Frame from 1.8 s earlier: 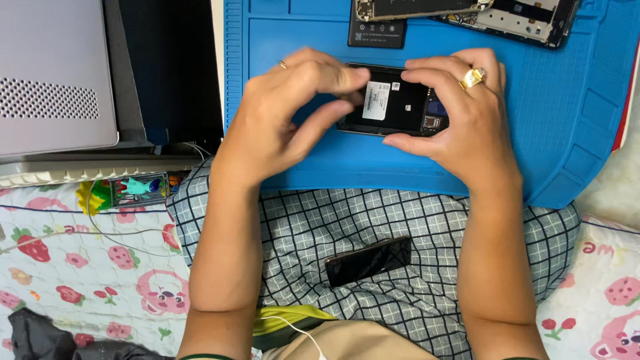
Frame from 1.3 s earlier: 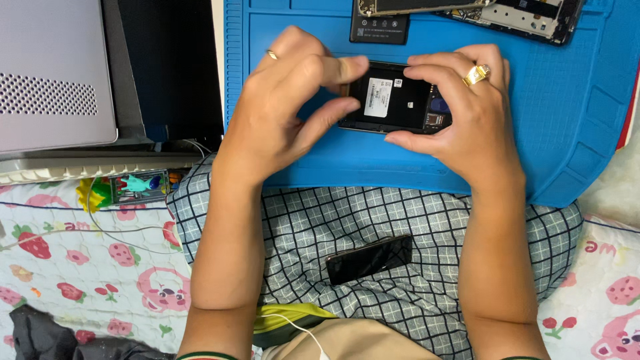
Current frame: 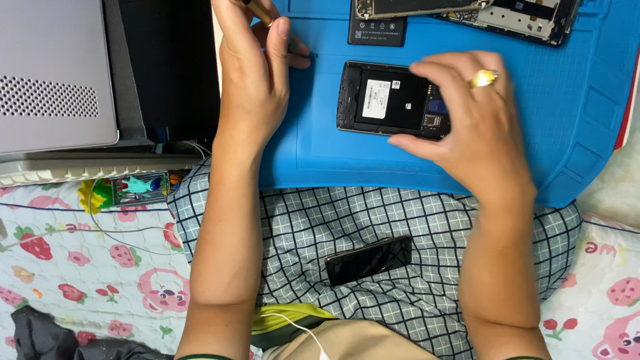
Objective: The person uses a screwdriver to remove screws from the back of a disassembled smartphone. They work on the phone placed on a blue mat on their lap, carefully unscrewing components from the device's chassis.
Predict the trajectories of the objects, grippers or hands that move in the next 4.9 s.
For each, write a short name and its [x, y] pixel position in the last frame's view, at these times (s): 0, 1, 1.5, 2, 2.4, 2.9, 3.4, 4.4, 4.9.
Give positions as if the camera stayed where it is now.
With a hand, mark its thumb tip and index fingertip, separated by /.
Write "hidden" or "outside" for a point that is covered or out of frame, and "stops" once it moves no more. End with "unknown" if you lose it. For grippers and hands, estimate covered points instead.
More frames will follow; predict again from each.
black smartphone with open back and white label: [404, 99] [420, 109] [552, 86] [445, 93] [425, 113] [413, 120] stops
gold precision screwdriver: [266, 16] [256, 21] [248, 17] [243, 15] [280, 16] [329, 31] [335, 37] [359, 50] [361, 52]
left hand: [280, 19]/[266, 13] [265, 18]/[249, 13] [254, 12]/[237, 10] [253, 11]/[236, 6] [298, 24]/[273, 3] [347, 46]/outside [349, 54]/outside [365, 62]/[376, 14] [355, 60]/[374, 12]
right hand: [392, 138]/[418, 66] [431, 144]/[446, 74] [562, 87]/outside [458, 95]/[481, 51] [434, 86]/[433, 68] [415, 91]/[414, 77] stops

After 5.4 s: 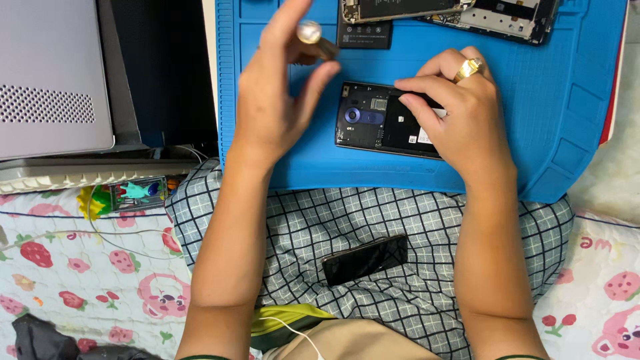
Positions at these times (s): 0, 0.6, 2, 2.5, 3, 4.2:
gold precision screwdriver: [322, 45] [253, 20] hidden [356, 55] [343, 49] [357, 55]
left hand: [334, 62]/[312, 4] [272, 24]/[253, 23] [357, 73]/[378, 42] [354, 66]/[368, 19] [348, 66]/[329, 5] [368, 71]/[344, 19]

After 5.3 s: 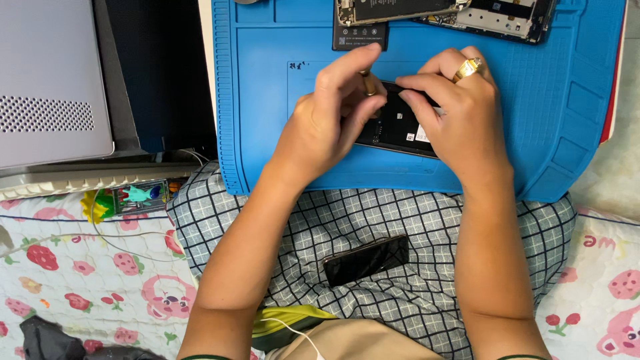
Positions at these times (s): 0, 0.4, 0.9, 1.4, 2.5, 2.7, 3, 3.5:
gold precision screwdriver: [370, 86] hidden hidden hidden hidden [358, 100] [373, 111] [374, 109]
left hand: [376, 101]/[366, 50] [383, 108]/[396, 73] [383, 115]/[404, 76] [375, 118]/[386, 80] [366, 110]/[360, 67] [363, 114]/[354, 69] [371, 120]/[371, 81] [377, 120]/[372, 85]

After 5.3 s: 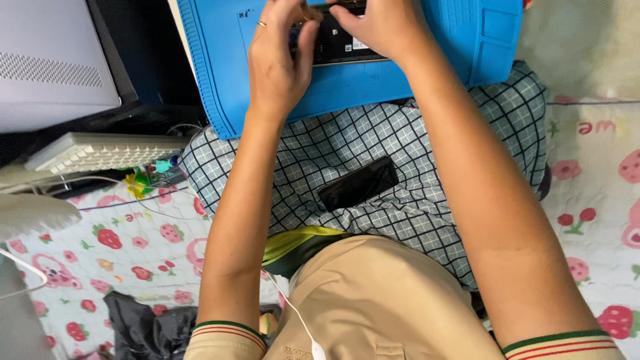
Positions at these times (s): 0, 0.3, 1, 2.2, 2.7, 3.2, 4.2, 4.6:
gold precision screwdriver: [312, 14] [302, 19] [298, 20] outside outside hidden hidden hidden
left hand: [308, 22]/[307, 1] [308, 24]/outside [310, 24]/outside outside [276, 8]/outside [288, 13]/outside outside [273, 1]/outside

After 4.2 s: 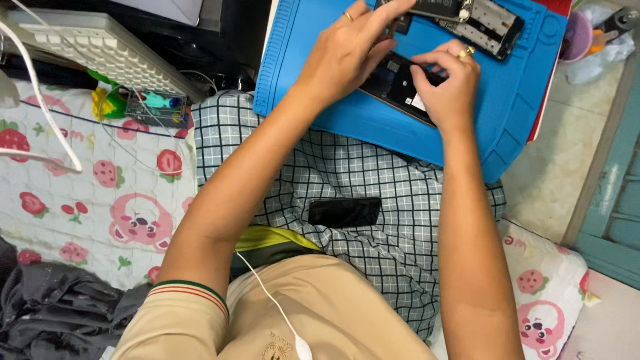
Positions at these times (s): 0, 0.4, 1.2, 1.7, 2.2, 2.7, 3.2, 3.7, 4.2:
gold precision screwdriver: hidden hidden hidden [381, 13] outside [362, 30] [356, 43] [366, 49] [354, 47]
left hand: [390, 40]/[407, 2] [393, 43]/[416, 10] [386, 43]/[417, 6] [385, 29]/outside outside [369, 42]/outside [361, 55]/[355, 9] [361, 64]/[372, 23] [360, 60]/[354, 17]

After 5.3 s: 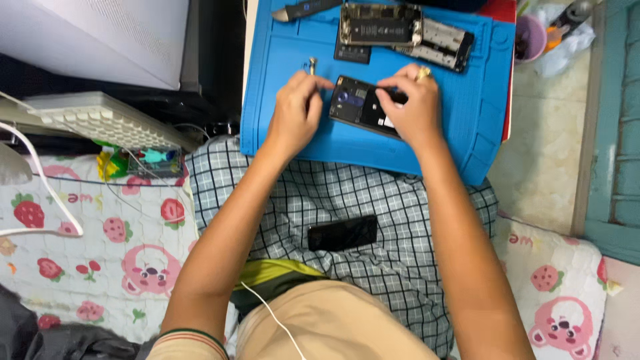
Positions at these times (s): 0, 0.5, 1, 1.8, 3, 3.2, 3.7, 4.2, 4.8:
black smartphone with open back and white label: [373, 108] [374, 109] [383, 87] [380, 93] [372, 99] stops
gold precision screwdriver: [312, 69] [306, 72] [309, 47] [308, 25] [302, 37] [306, 57] [315, 68] [316, 70] hidden
left hand: [314, 92]/[330, 87] [310, 92]/[325, 86] [313, 65]/[331, 65] [315, 34]/outside [312, 39]/[303, 4] [314, 61]/[302, 27] [323, 74]/[312, 47] [326, 76]/[315, 48] [334, 91]/[350, 82]
right hand: [379, 89]/[379, 86] [376, 142]/[380, 81] [386, 119]/[386, 47] [387, 122]/[383, 68] [421, 254]/[417, 237] [423, 273]/[408, 242] [429, 266]/[411, 245] [430, 268]/[412, 247] [427, 267]/[409, 242]

